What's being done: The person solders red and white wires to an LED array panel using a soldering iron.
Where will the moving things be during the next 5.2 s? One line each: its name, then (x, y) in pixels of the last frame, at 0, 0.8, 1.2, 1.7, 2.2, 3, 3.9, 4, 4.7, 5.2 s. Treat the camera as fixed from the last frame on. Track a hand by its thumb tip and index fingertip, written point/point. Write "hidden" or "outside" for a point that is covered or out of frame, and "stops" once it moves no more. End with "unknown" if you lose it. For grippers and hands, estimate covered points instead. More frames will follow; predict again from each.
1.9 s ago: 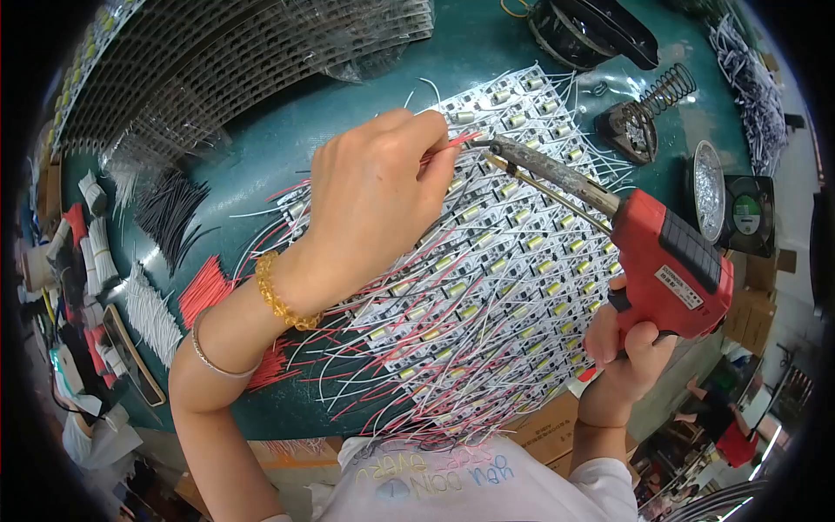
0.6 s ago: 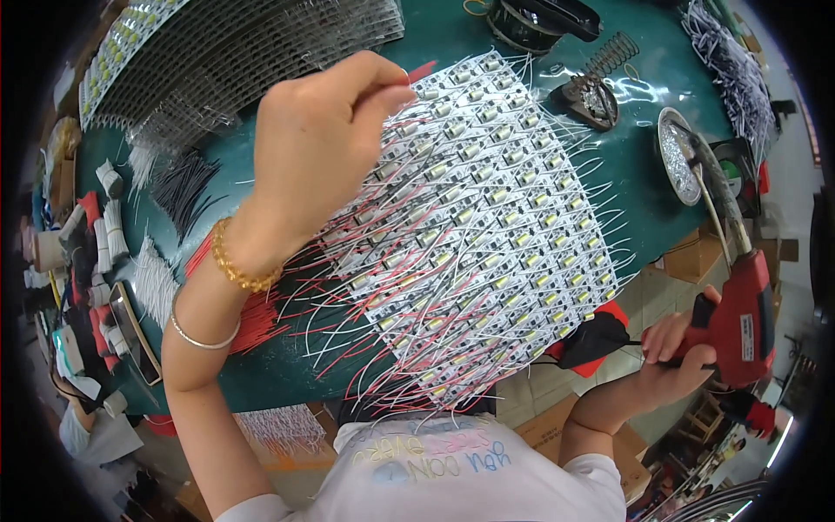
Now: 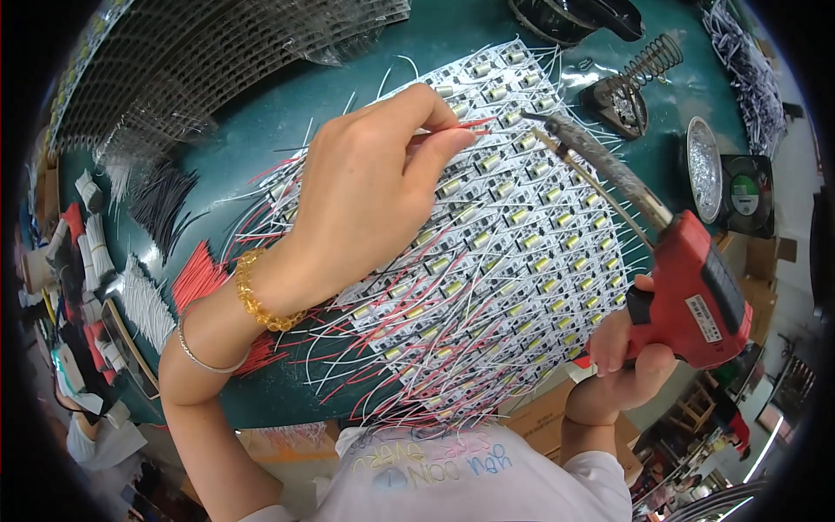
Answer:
red soldering gun: (689, 277) (692, 283) (691, 281) (693, 286) (659, 262) (656, 260) (651, 264) (650, 263) (676, 294) (664, 298)
small bunch of red wires: (454, 129) (447, 128) (458, 127) (447, 124) (432, 151) (439, 151) (436, 150) (436, 150) (439, 167) (440, 176)
left hand: (457, 132)/(437, 134) (468, 136)/(448, 139) (469, 134)/(450, 136) (459, 134)/(439, 138) (441, 152)/(421, 158) (434, 151)/(417, 153) (439, 150)/(418, 153) (436, 150)/(415, 153) (446, 171)/(433, 166) (458, 185)/(445, 176)
right hand: (668, 357)/(638, 266) (673, 362)/(635, 271) (671, 351)/(640, 266) (672, 360)/(642, 271) (662, 344)/(620, 267) (644, 341)/(621, 265) (626, 344)/(623, 275) (631, 349)/(619, 272) (656, 375)/(640, 283) (645, 376)/(631, 288)

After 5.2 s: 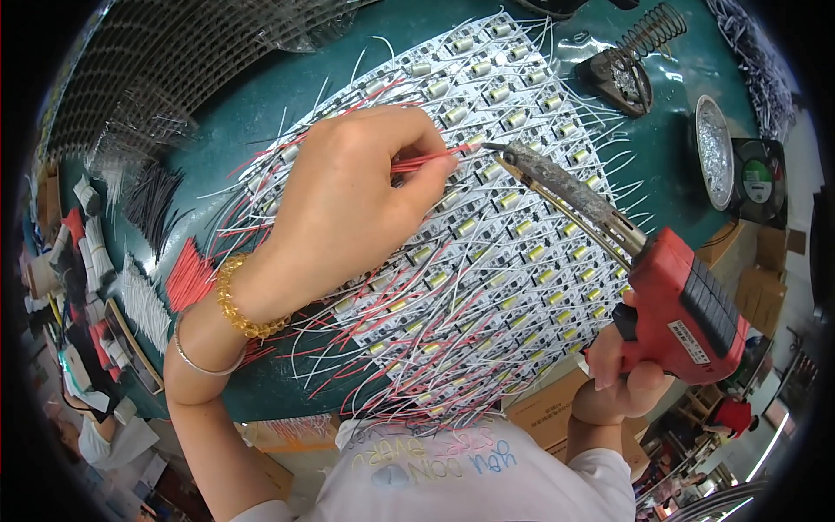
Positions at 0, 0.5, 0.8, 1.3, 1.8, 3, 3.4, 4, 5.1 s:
red soldering gun: (676, 294) (659, 283) (661, 287) (674, 294) (695, 317) (670, 320) (669, 319) (686, 315) (688, 318)
small bunch of red wires: (425, 159) (434, 159) (433, 159) (433, 156) (439, 179) (463, 184) (452, 174) (485, 167) (457, 174)
left hand: (445, 168)/(431, 159) (441, 165)/(423, 168) (436, 163)/(419, 164) (429, 164)/(415, 167) (438, 197)/(431, 192) (454, 195)/(444, 191) (453, 183)/(440, 180) (482, 176)/(477, 165) (456, 181)/(448, 174)
right hand: (651, 382)/(640, 281) (644, 363)/(624, 283) (640, 373)/(628, 279) (653, 380)/(631, 285) (668, 386)/(644, 296) (647, 394)/(622, 309) (646, 393)/(622, 305) (662, 387)/(637, 299) (667, 392)/(631, 300)

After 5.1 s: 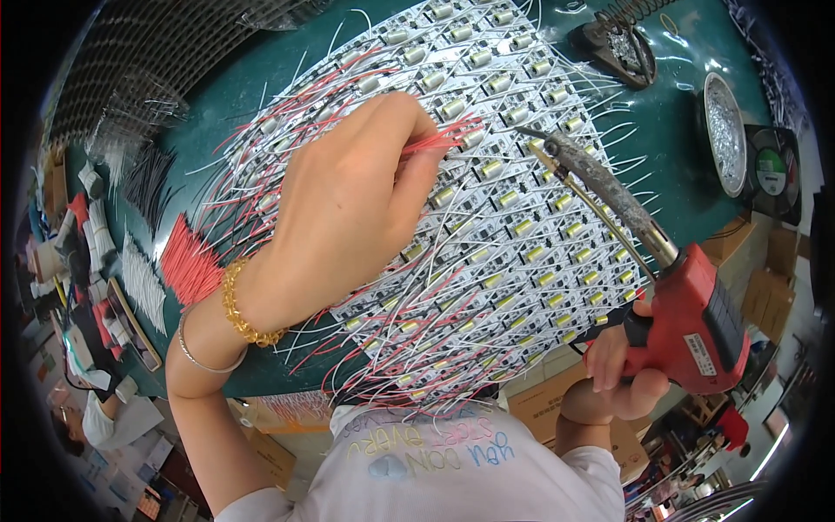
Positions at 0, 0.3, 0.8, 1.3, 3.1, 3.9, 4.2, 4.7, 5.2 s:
red soldering gun: (693, 309) (662, 307) (655, 300) (653, 302) (687, 326) (673, 340) (664, 327) (653, 327) (666, 332)
small bunch of red wires: (433, 142) (432, 142) (445, 147) (437, 151) (457, 179) (444, 191) stops
left hand: (432, 149)/(424, 142) (435, 154)/(413, 151) (432, 158)/(420, 146) (434, 160)/(419, 153) (460, 188)/(449, 174) (448, 204)/(435, 196) (451, 200)/(434, 197) stops
right hand: (665, 392)/(631, 287) (637, 391)/(613, 295) (622, 387)/(616, 288) (628, 373)/(612, 289) (658, 395)/(634, 310) (645, 414)/(629, 312) (644, 400)/(619, 319) (627, 400)/(616, 318) (637, 404)/(621, 312)

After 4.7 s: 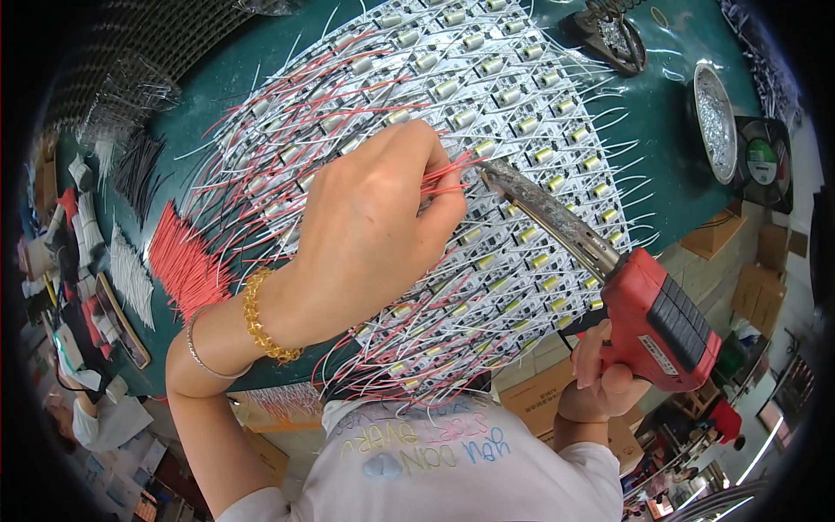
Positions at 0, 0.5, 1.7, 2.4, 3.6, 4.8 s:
red soldering gun: (650, 311) (663, 316) (658, 341) (648, 352) (641, 343) (654, 364)
small bunch of red wires: (441, 177) (440, 172) (454, 191) (459, 203) (457, 197) (472, 212)
left hand: (449, 177)/(426, 176) (448, 179)/(428, 175) (462, 194)/(447, 187) (462, 196)/(454, 189) (463, 194)/(449, 188) (471, 217)/(463, 211)
right hand: (628, 384)/(612, 304) (638, 388)/(617, 297) (633, 413)/(616, 323) (609, 401)/(616, 320) (615, 408)/(607, 320) (626, 431)/(614, 341)

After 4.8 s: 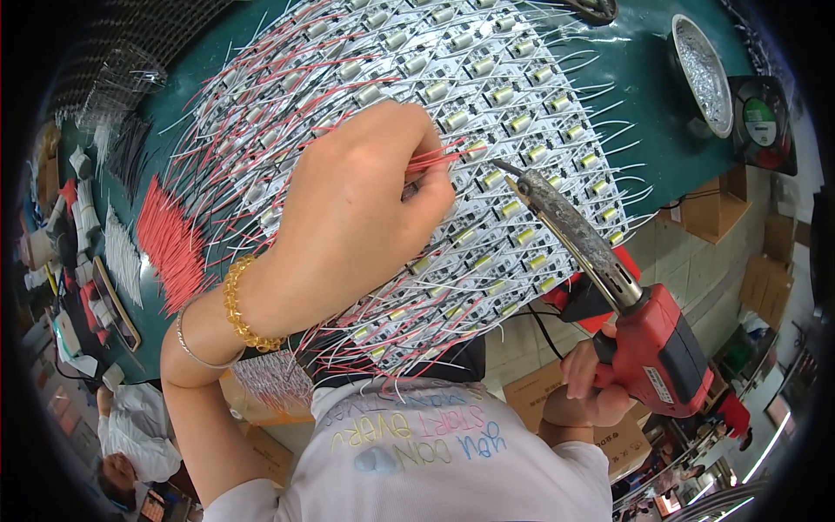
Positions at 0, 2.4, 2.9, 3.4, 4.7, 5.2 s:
red soldering gun: (658, 339) (624, 325) (634, 332) (643, 337) (697, 358) (652, 356)
small bunch of red wires: (429, 161) (446, 174) (444, 174) (445, 174) (432, 199) (455, 223)
left hand: (430, 166)/(419, 159) (439, 179)/(426, 170) (440, 174)/(426, 168) (439, 170)/(423, 166) (441, 192)/(440, 180) (447, 202)/(450, 193)
right hand: (628, 419)/(611, 315) (598, 389)/(596, 300) unknown

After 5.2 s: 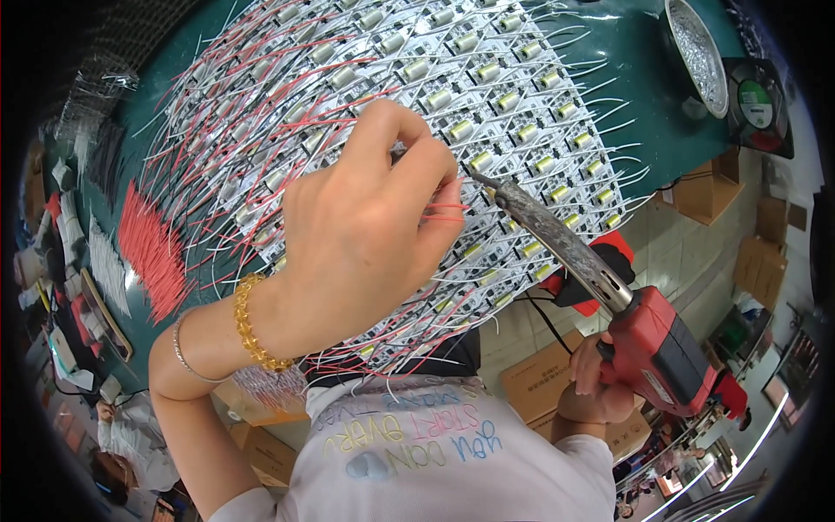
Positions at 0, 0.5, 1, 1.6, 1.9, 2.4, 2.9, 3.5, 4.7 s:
red soldering gun: (652, 342) (664, 344) (661, 336) (667, 357) (667, 361) (651, 357) (646, 360) (653, 355) (641, 380)
small bunch of red wires: (441, 211) (452, 237) (422, 215) (462, 225) (475, 208) (477, 211) (481, 215) (487, 203) hidden
left hand: (432, 189)/(434, 180) (437, 186)/(437, 188) (435, 207)/(443, 194) (443, 229)/(446, 228) (458, 207)/(456, 203) (458, 212)/(465, 209) (458, 214)/(465, 211) (461, 216)/(465, 211) (475, 243)/(482, 253)
right hand: (640, 403)/(611, 317) (624, 409)/(609, 310) (634, 399)/(616, 304) (631, 420)/(621, 323) (635, 429)/(624, 334) (625, 423)/(608, 338) (608, 414)/(606, 332) (625, 413)/(617, 317) (620, 407)/(604, 344)

